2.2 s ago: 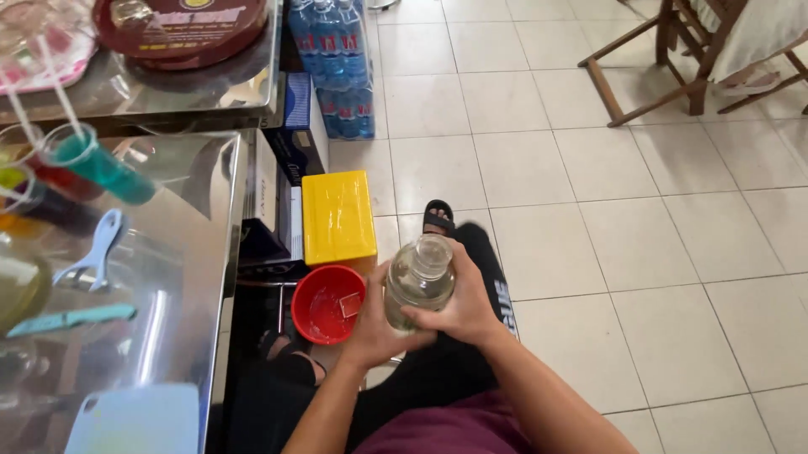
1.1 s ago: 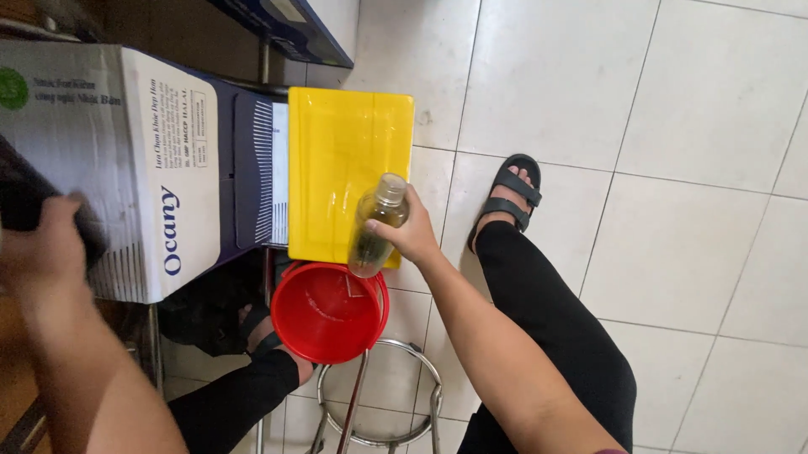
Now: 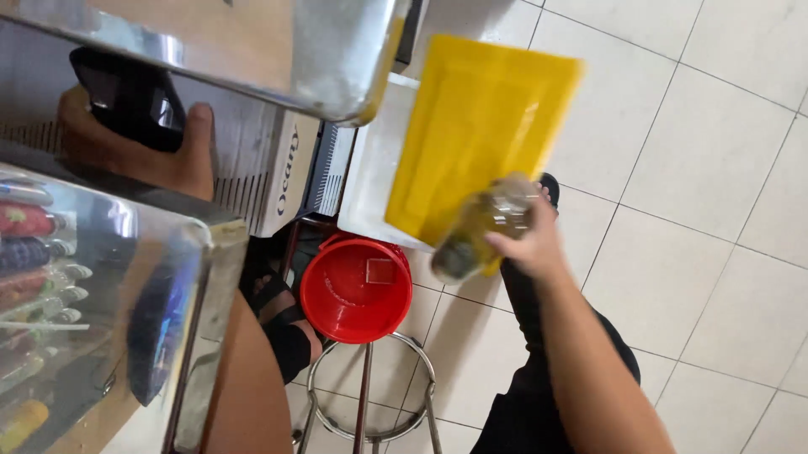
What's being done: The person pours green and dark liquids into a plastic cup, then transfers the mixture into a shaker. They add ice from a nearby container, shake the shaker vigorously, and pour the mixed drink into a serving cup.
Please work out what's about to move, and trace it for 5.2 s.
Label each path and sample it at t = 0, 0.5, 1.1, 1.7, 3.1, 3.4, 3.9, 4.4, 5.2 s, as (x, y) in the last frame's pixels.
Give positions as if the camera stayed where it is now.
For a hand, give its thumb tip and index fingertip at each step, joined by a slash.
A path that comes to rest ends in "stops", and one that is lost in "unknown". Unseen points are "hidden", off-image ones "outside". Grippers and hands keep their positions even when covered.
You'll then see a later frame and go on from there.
clear shaker body: (470, 242) (493, 269) (517, 266) (536, 234) (389, 291) (397, 307) (388, 288) (387, 280) (327, 336)
clear domed shaker strainer top: (505, 209) (541, 239) (578, 224) (605, 197) (402, 266) (403, 284) (397, 281) (412, 272) (313, 320)
small clear shaker cap: (515, 195) (565, 223) (604, 205) (634, 179) (408, 254) (407, 272) (401, 270) (429, 261) (306, 314)
yellow ice box lid: (482, 145) (519, 131) (519, 136) (563, 120) (396, 164) (423, 165) (445, 170) (423, 177) (377, 172)
black smartphone: (129, 98) (113, 101) (110, 118) stops
white foam ice box: (376, 164) (376, 164) (376, 164) (419, 162) (452, 180) stops
left hand: (201, 121)/(93, 96) (184, 131)/(61, 91) (402, 207)/(373, 174) (375, 209)/(359, 190) (409, 293)/(384, 253) (429, 319)/(397, 272) (414, 318)/(386, 259) (400, 309)/(381, 260) (381, 352)/(356, 320)
right hand: (485, 234)/(498, 187) (520, 281)/(544, 205) (574, 265)/(577, 188) (584, 228)/(600, 168) (379, 291)/(417, 241) (389, 295)/(409, 267) (413, 319)/(380, 280) (407, 283)/(428, 237) (521, 270)/(514, 273)

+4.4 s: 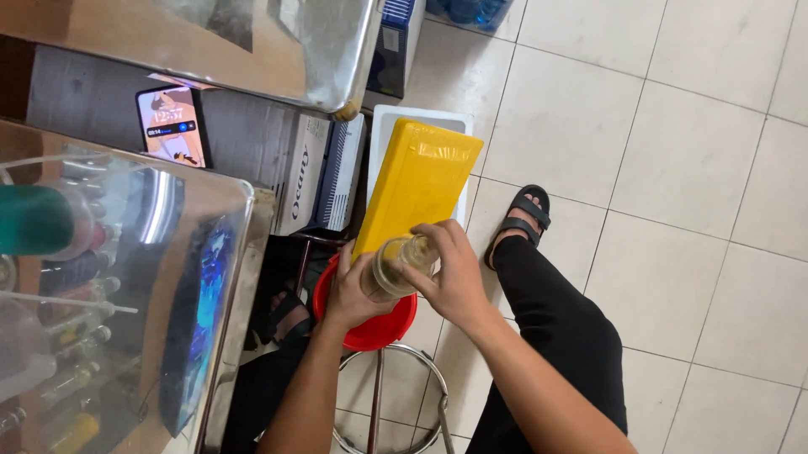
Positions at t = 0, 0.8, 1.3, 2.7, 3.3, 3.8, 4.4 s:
clear shaker body: (385, 277) (333, 327) (348, 364) (357, 297) (317, 275) (312, 261) (355, 348)
clear domed shaker strainer top: (404, 264) (321, 313) (347, 353) (347, 268) (308, 255) (315, 246) (365, 345)
small clear shaker cap: (418, 253) (314, 307) (347, 350) (341, 257) (304, 251) (314, 241) (370, 346)
yellow ice box lid: (417, 192) (370, 202) (367, 227) (323, 143) (298, 128) (291, 123) (221, 104)
left hand: (398, 303)/(379, 260) (382, 340)/(358, 311) (391, 370)/(362, 351) (396, 300)/(367, 265) (352, 269)/(329, 249) (332, 265)/(314, 253) (385, 313)/(337, 292)
right hand: (397, 267)/(412, 227) (498, 254)/(495, 260) (414, 335)/(410, 337) (324, 394)/(338, 358) (300, 356)/(305, 327) (373, 209)/(367, 208) (283, 176)/(295, 172)

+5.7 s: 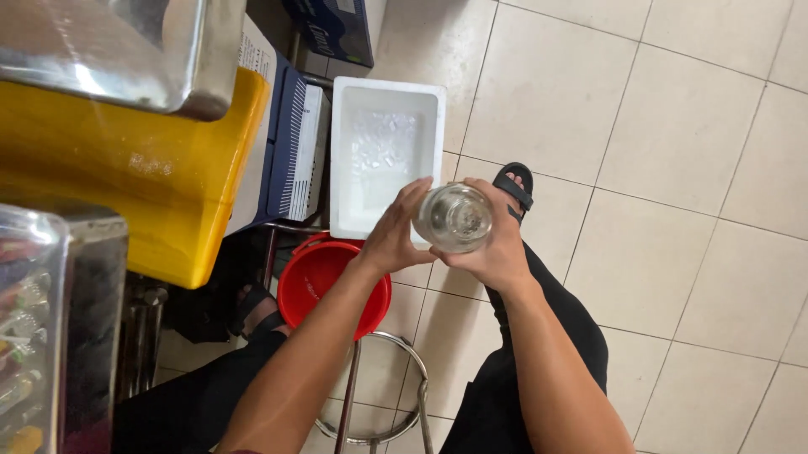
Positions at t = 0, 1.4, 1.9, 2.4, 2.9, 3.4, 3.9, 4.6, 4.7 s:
clear shaker body: (442, 219) (435, 194) (415, 212) (407, 224) (417, 226) (429, 214) (379, 326) outside outside
clear domed shaker strainer top: (456, 217) (482, 206) (441, 211) (432, 212) (435, 222) (452, 210) (396, 311) outside outside
small clear shaker cap: (463, 217) (512, 213) (453, 211) (443, 207) (443, 221) (461, 207) (397, 325) outside outside
clear plastic scooping cup: hidden (374, 187) (376, 184) (377, 183) (384, 202) hidden hidden hidden hidden
left hand: (446, 253)/(426, 186) (363, 167)/(374, 182) (362, 177)/(401, 178) (396, 190)/(407, 195) (375, 184)/(404, 204) (363, 165)/(357, 180) (412, 330)/(358, 280) outside outside
right hand: (426, 251)/(467, 178) (447, 239)/(496, 165) (410, 245)/(456, 173) (414, 252)/(446, 182) (419, 260)/(436, 192) (431, 241)/(461, 179) (369, 415)/(398, 272) outside outside

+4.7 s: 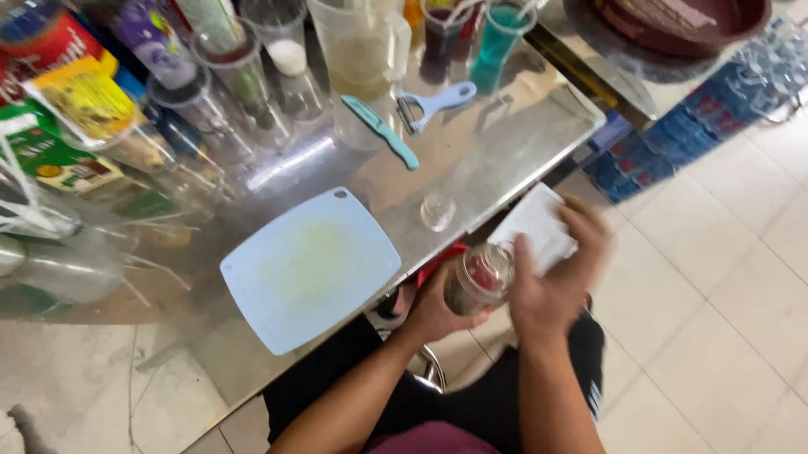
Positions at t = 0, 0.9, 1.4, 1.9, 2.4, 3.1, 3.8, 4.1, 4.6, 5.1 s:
clear shaker body: (470, 290) (534, 325) (511, 297) (487, 298) (482, 278) (526, 282) (516, 304) (531, 287) (524, 285) (508, 284)
clear domed shaker strainer top: (485, 271) (576, 293) (595, 229) (341, 248) stops
clear plastic scooping cup: hidden hidden hidden hidden hidden (517, 252) (540, 219) (534, 231) (577, 212) (563, 308)
left hand: (490, 325)/(471, 261) (527, 375)/(556, 310) (507, 347)/(517, 274) (484, 318)/(475, 261) (488, 305)/(477, 256) (535, 304)/(523, 256) (522, 310)/(505, 285) (544, 304)/(522, 266) (537, 307)/(518, 260) (514, 311)/(505, 259)
right hand: (504, 231)/(557, 201) (559, 340)/(588, 243) (562, 253)/(614, 193) (324, 294)/(344, 204) (556, 270)/(575, 264) (517, 260)/(531, 263) (533, 226)/(527, 229) (535, 229)/(535, 224) (575, 220)/(580, 218) (565, 273)/(566, 287)

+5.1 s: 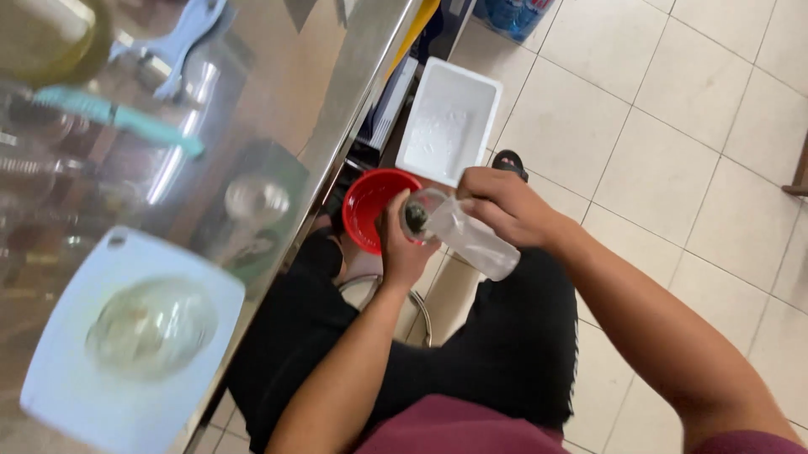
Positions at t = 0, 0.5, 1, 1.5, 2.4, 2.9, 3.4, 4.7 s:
clear shaker body: (423, 216) (406, 236) (426, 220) (448, 194) (449, 193) (446, 200) (436, 211) (427, 217)
white foam ice box: (449, 122) (449, 122) (449, 122) (449, 122) (452, 139) (461, 117) (458, 124) (458, 124)
clear plastic scooping cup: (472, 240) (445, 229) (489, 203) (469, 114) (442, 172) (461, 148) (452, 145) (483, 164)
left hand: (441, 239)/(408, 191) (425, 259)/(395, 211) (442, 245)/(414, 193) (469, 210)/(438, 169) (468, 211)/(438, 168) (464, 219)/(434, 172) (456, 231)/(423, 185) (444, 243)/(415, 193)
right hand: (462, 198)/(470, 210) (444, 205)/(431, 217) (483, 186)/(472, 188) (475, 128)/(476, 128) (458, 179)/(466, 180) (478, 147)/(479, 150) (463, 154)/(454, 153) (492, 162)/(488, 164)

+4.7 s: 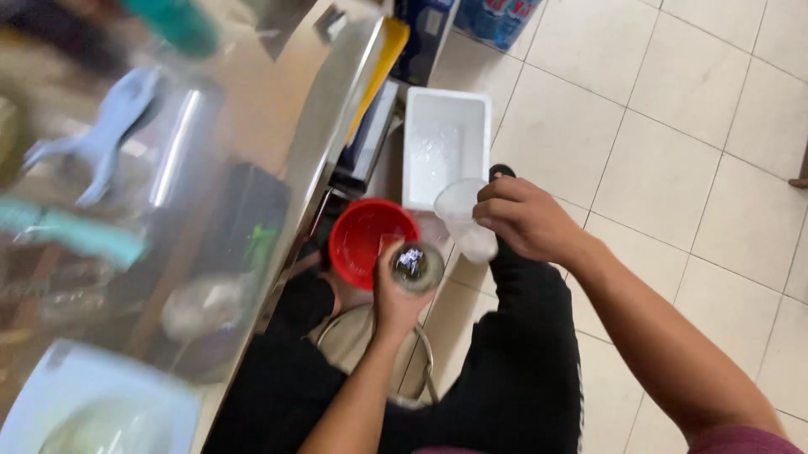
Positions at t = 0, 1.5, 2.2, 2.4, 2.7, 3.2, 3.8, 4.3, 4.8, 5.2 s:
clear shaker body: (415, 266) (372, 287) (362, 314) (345, 323) (336, 313) (359, 314) (353, 330) (324, 333) (327, 311) (350, 320)
clear domed shaker strainer top: (107, 434) (107, 434) (107, 434) (122, 441) (336, 324) (382, 295) (376, 317) (353, 302) (351, 285) (371, 296)
small clear shaker cap: (205, 306) (205, 306) (205, 306) (205, 306) (205, 306) (205, 306) (205, 306) (205, 306) (296, 334) (354, 315)
clear plastic scooping cup: (467, 219) (448, 181) hidden hidden hidden hidden hidden hidden hidden hidden
left hand: (435, 291)/(401, 242) (396, 315)/(355, 269) (372, 327)/(321, 291) (355, 343)/(299, 300) (373, 348)/(324, 289) (385, 342)/(360, 287) (395, 348)/(362, 291) (334, 357)/(321, 291) (372, 326)/(347, 291) (386, 334)/(355, 286)
right hand: (477, 218)/(474, 218) (469, 179)/(476, 171) outside outside (271, 420)/(317, 314) (333, 346)/(374, 283) (330, 358)/(371, 308) (274, 381)/(316, 293) (263, 350)/(254, 330) (325, 339)/(341, 308)

